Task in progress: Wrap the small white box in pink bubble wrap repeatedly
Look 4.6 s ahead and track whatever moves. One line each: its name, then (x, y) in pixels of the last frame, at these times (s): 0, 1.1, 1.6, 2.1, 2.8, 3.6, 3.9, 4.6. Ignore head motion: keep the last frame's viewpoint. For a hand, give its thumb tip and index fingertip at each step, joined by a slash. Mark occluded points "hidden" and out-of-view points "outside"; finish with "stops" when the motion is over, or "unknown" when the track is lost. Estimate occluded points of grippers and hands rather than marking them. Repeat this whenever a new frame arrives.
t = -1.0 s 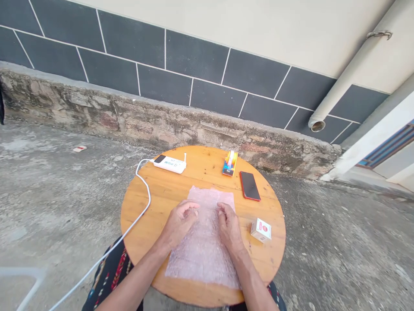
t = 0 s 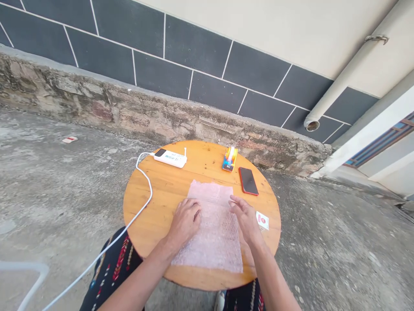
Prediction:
small white box with red logo: (262, 221) (262, 221) (246, 218) (210, 215) stops
right hand: (229, 203)/(228, 197) (260, 248)/(254, 234) (245, 225)/(245, 209) (213, 223)/(207, 206) (214, 223)/(209, 206) (219, 226)/(215, 206) stops

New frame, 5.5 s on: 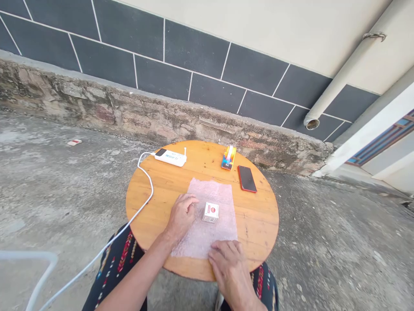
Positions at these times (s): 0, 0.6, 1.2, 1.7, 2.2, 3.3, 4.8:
pink bubble wrap sheet: (208, 219) (211, 208) (211, 202) (210, 201) (209, 203) (213, 201) (214, 202)
left hand: (189, 205)/(199, 203) (200, 235)/(206, 235) (205, 205)/(206, 209) (205, 203)/(205, 208) (202, 204)/(202, 207) (201, 207)/(198, 212) (198, 209)/(197, 201)
right hand: (214, 258)/(207, 259) (224, 236)/(218, 240) (231, 210)/(229, 210) (227, 206)/(228, 201) (228, 211)/(228, 207) (216, 218)/(208, 213) (213, 218)/(209, 214)

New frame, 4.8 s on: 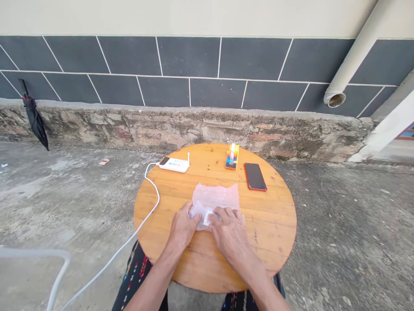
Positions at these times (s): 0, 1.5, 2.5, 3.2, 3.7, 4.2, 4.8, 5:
pink bubble wrap sheet: (215, 206) (222, 204) (223, 212) (220, 210) (218, 206) (217, 206) (211, 205) (210, 205)
left hand: (199, 214)/(199, 206) (205, 222)/(216, 224) (205, 222)/(216, 226) (205, 222)/(214, 230) (205, 223)/(213, 231) (206, 221)/(214, 231) (206, 223)/(212, 231) (203, 224)/(214, 230)
right hand: (214, 223)/(210, 220) (218, 225)/(214, 206) (237, 231)/(237, 226) (229, 220)/(230, 229) (225, 221)/(226, 228) (218, 222)/(222, 219) (212, 228)/(210, 215) (215, 232)/(214, 207)

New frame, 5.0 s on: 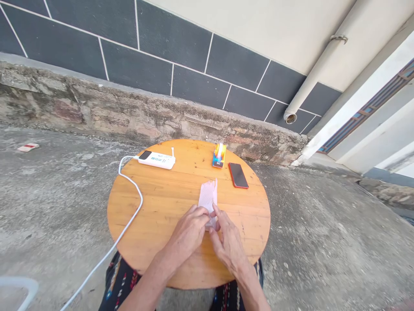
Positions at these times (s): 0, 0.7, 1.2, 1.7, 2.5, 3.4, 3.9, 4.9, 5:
right hand: (214, 229)/(213, 205) (215, 223)/(211, 206) (214, 222)/(209, 206) (215, 226)/(209, 207) (215, 203)/(214, 207) (224, 200)/(218, 197) (222, 184)/(221, 177) (214, 206)/(207, 207) (214, 206)/(209, 211)

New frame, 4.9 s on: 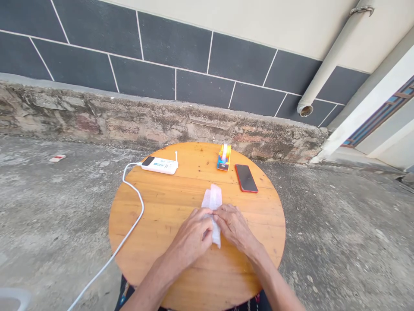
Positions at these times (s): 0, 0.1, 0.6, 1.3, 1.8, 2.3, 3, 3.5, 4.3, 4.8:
small white box with red logo: hidden hidden hidden hidden hidden (212, 252) (212, 247) (214, 236) (211, 233) (211, 237)
pink bubble wrap sheet: (213, 213) (212, 214) (213, 215) (215, 215) (213, 232) (212, 239) (211, 236) (213, 232) (210, 229) (210, 233)
left hand: (206, 230)/(211, 238) (206, 230)/(211, 238) (207, 228)/(210, 237) (208, 230)/(210, 236) (209, 247)/(211, 257) (207, 276)/(221, 243) (207, 257)/(214, 247) (209, 241)/(213, 224) (207, 227)/(207, 221) (204, 216)/(202, 221)
right hand: (216, 216)/(209, 217) (216, 215)/(211, 220) (220, 220)/(214, 222) (217, 241)/(211, 227) (219, 261)/(212, 239) (215, 250)/(212, 244) (217, 261)/(212, 241) (214, 251)/(213, 240) (213, 241)/(212, 226) (213, 251)/(214, 234)

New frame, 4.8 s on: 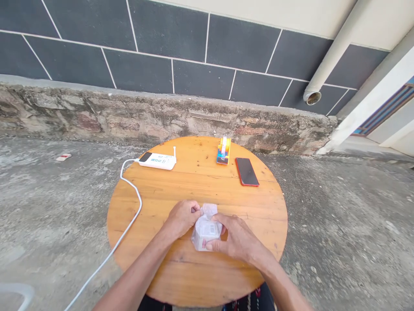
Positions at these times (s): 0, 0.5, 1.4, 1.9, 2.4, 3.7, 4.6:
small white box with red logo: (208, 233) (207, 232) (206, 221) (206, 235) (207, 233) (206, 235) (209, 237)
pink bubble wrap sheet: (207, 229) (207, 228) (207, 220) (206, 232) (208, 231) (207, 235) (209, 236)
left hand: (202, 211)/(200, 216) (199, 206)/(201, 213) (204, 217)/(206, 213) (201, 232)/(203, 220) (201, 239)/(208, 234) (203, 236)/(212, 226) (206, 238)/(213, 236)
right hand: (209, 247)/(211, 230) (209, 241)/(211, 225) (217, 226)/(213, 214) (217, 242)/(212, 228) (225, 213)/(219, 212) (213, 218)/(213, 230) (215, 212)/(214, 222)

